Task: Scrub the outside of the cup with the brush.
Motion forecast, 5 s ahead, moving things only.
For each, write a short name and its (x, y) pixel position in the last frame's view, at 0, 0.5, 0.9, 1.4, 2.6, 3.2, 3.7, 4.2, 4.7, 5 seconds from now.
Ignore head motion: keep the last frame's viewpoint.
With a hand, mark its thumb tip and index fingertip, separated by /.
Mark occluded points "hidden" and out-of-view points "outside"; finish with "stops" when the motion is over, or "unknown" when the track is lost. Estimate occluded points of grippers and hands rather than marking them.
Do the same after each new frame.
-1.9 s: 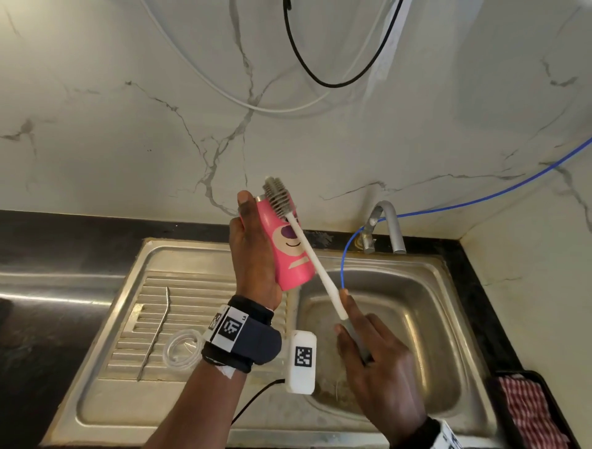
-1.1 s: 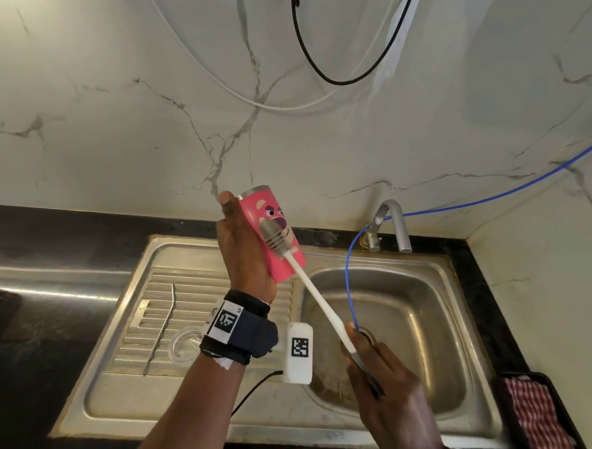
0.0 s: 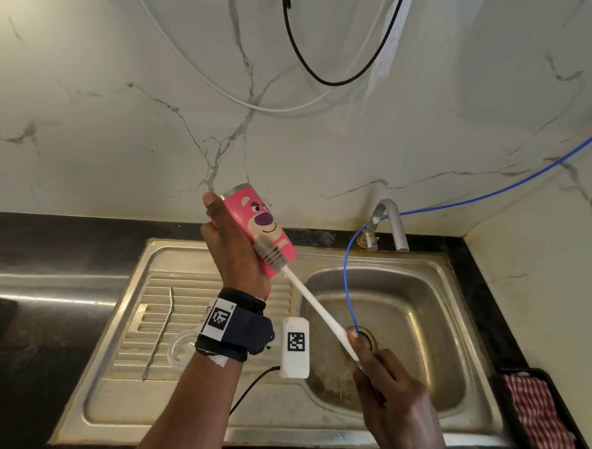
pink bear-face cup: (259, 229) (264, 228) (264, 228) (272, 231) (279, 233) (291, 246) (297, 248) (284, 234) (272, 229) (276, 233)
white bottle brush with grey bristles: (319, 308) (322, 298) (323, 298) (320, 307) (323, 294) (324, 280) (328, 274) (329, 288) (326, 303) (324, 294)
left hand: (210, 202)/(232, 209) (212, 198)/(237, 205) (224, 185)/(246, 204) (228, 195)/(259, 203) (237, 194)/(260, 204) (263, 200)/(280, 218) (265, 198)/(280, 215) (246, 190)/(266, 208) (231, 190)/(252, 203) (237, 190)/(254, 206)
right hand: (354, 374)/(346, 332) (354, 369)/(349, 328) (357, 377)/(352, 332) (354, 390)/(347, 344) (347, 366)/(349, 323) (346, 349)/(351, 305) (352, 345)/(358, 301) (348, 362)/(353, 318) (345, 374)/(350, 328) (345, 365)/(349, 322)

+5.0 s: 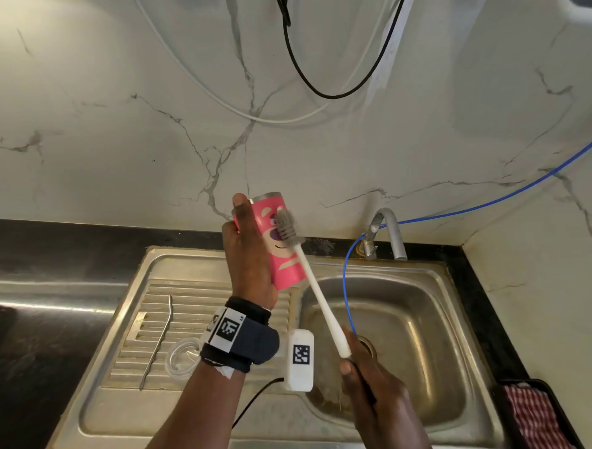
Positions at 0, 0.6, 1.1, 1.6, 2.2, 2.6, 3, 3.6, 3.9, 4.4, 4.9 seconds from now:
pink bear-face cup: (276, 242) (270, 241) (273, 245) (260, 233) (271, 239) (282, 242) (286, 247) (297, 256) (293, 256) (289, 254) (284, 256)
white bottle brush with grey bristles: (323, 303) (319, 326) (321, 317) (320, 319) (328, 309) (330, 303) (330, 307) (327, 285) (326, 299) (328, 303) (328, 311)
left hand: (238, 200)/(255, 215) (231, 202)/(250, 215) (234, 206)/(250, 220) (217, 201)/(236, 214) (232, 201)/(251, 215) (241, 204)/(261, 214) (260, 201)/(273, 223) (271, 209)/(283, 223) (262, 203)/(279, 225) (256, 209)/(274, 222) (250, 209)/(268, 223)
right hand: (343, 374)/(347, 331) (349, 389)/(344, 348) (350, 380)/(344, 340) (347, 385)/(345, 342) (349, 374)/(350, 337) (351, 373)/(350, 335) (350, 372)/(355, 332) (344, 353)/(348, 315) (344, 367)/(347, 329) (343, 377)/(346, 337) (345, 383)/(347, 344)

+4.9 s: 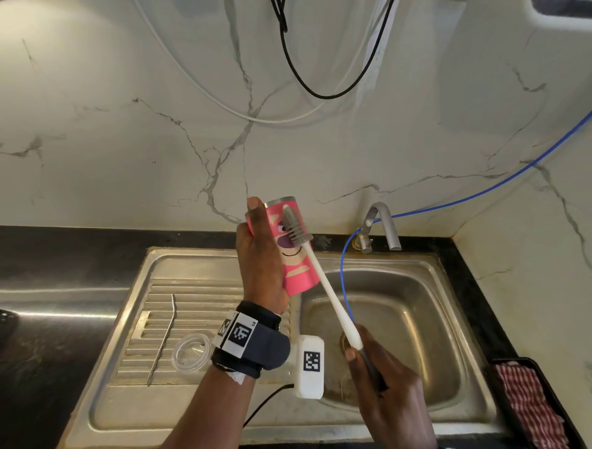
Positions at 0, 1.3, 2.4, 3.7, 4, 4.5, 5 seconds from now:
pink bear-face cup: (288, 246) (274, 242) (266, 233) (270, 229) (263, 222) (274, 227) (300, 237)
white bottle brush with grey bristles: (331, 295) (333, 326) (325, 332) (339, 309) (341, 318) (335, 309) (326, 267)
left hand: (257, 202)/(271, 217) (241, 202)/(251, 216) (223, 200)/(235, 214) (231, 194)/(242, 206) (222, 187)/(238, 198) (250, 183)/(257, 207) (273, 192)/(283, 212)
right hand: (350, 360)/(350, 325) (355, 392)/(351, 355) (354, 392)/(350, 360) (363, 370)/(360, 335) (361, 377)/(360, 343) (357, 368)/(359, 334) (344, 326)/(352, 284)

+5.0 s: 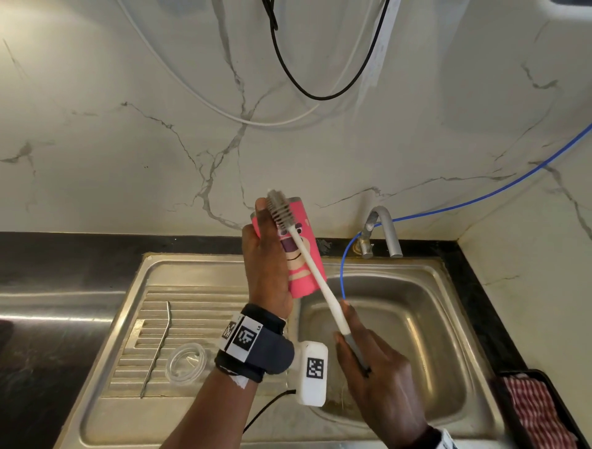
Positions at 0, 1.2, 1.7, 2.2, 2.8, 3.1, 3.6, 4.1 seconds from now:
pink bear-face cup: (293, 247) (285, 251) (281, 245) (278, 244) (280, 247) (278, 248) (267, 243) (247, 229)
white bottle brush with grey bristles: (320, 280) (322, 287) (325, 289) (328, 295) (313, 267) (313, 280) (306, 290) (312, 320)
left hand: (263, 201)/(277, 220) (258, 205)/(269, 223) (253, 203)/(263, 216) (252, 201)/(260, 214) (249, 204)/(259, 217) (248, 205)/(258, 221) (236, 203)/(242, 220) (212, 198)/(218, 215)
right hand: (339, 344)/(348, 299) (340, 357)/(348, 312) (337, 357)/(350, 316) (339, 362)/(347, 328) (336, 336)/(337, 302) (337, 345)/(337, 312) (336, 354)/(335, 321) (343, 376)/(341, 339)

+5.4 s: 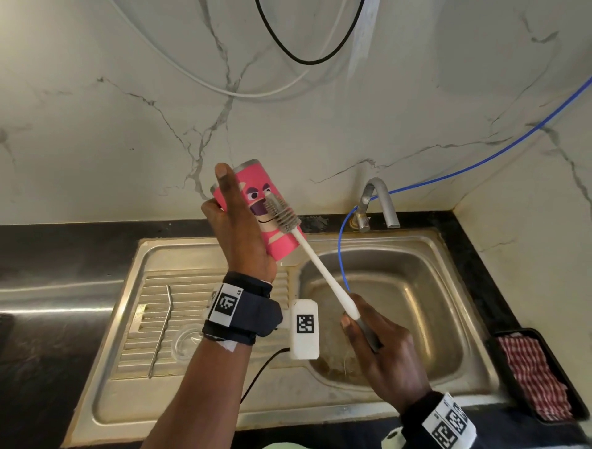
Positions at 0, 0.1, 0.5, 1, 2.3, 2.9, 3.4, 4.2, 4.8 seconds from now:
pink bear-face cup: (260, 210) (248, 205) (252, 208) (269, 212) (283, 220) (284, 219) (278, 216) (291, 220) (281, 216)
white bottle brush with grey bristles: (321, 267) (328, 282) (327, 284) (314, 272) (323, 267) (321, 256) (325, 264) (334, 253) (323, 256)
left hand: (220, 175)/(229, 189) (207, 171)/(219, 186) (213, 172)/(237, 180) (231, 167)/(256, 186) (251, 167)/(272, 187) (251, 166)/(270, 186) (246, 167)/(266, 186) (256, 166)/(279, 186) (248, 161)/(265, 181)
right hand: (351, 321)/(348, 294) (356, 333)/(353, 305) (354, 338)/(351, 305) (342, 332)/(340, 296) (344, 328)/(344, 292) (337, 322)/(336, 292) (345, 324)/(343, 290) (349, 313)/(347, 288) (343, 325)/(341, 291)

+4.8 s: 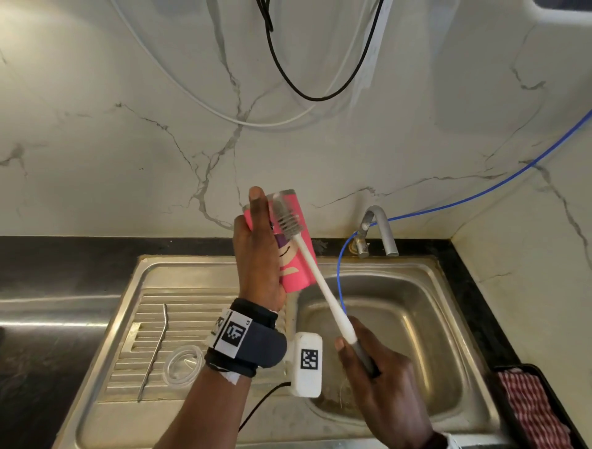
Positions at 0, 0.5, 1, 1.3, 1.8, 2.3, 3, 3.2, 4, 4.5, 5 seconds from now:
pink bear-face cup: (283, 242) (258, 231) (270, 239) (266, 238) (266, 237) (259, 235) (239, 228) (248, 235) (256, 232) (246, 229) (250, 234)
white bottle brush with grey bristles: (323, 283) (315, 314) (321, 287) (321, 291) (322, 297) (314, 304) (313, 324) (308, 310) (319, 303) (321, 320) (319, 314)
left hand: (255, 190)/(269, 207) (229, 187)/(234, 208) (241, 196)/(243, 213) (238, 196)/(243, 214) (236, 195)/(245, 211) (227, 189)/(239, 210) (211, 185)/(213, 210) (222, 196)/(219, 220) (226, 187)/(239, 211) (209, 193)/(235, 204) (213, 198)/(243, 204)
right hand: (341, 355)/(340, 320) (332, 380)/(328, 341) (343, 354)/(341, 319) (343, 358)/(342, 325) (339, 370)/(338, 335) (336, 370)/(336, 335) (338, 384)/(335, 347) (334, 378)/(334, 339) (342, 365)/(340, 336) (339, 385)/(337, 344) (340, 377)/(338, 339)

